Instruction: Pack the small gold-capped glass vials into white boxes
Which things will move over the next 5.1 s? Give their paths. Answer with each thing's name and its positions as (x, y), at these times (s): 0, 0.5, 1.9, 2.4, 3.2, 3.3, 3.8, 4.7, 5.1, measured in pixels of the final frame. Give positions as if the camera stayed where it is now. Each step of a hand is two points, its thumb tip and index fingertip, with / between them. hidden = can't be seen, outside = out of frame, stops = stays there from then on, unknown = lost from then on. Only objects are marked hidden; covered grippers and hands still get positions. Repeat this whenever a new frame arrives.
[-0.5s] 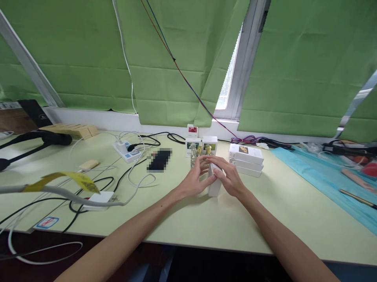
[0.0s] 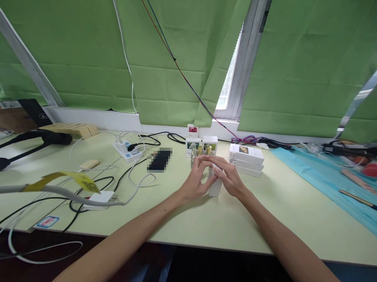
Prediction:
left hand: (216, 176)/(214, 169) (216, 176)/(215, 169) (219, 178)/(218, 157) (219, 179)/(218, 157) (219, 179)/(217, 158) (219, 179)/(217, 158) (218, 178)/(217, 158) (217, 179)/(216, 164) (218, 179)/(215, 166)
right hand: (214, 168)/(204, 159) (215, 168)/(204, 159) (212, 171)/(212, 153) (211, 172)/(210, 156) stops

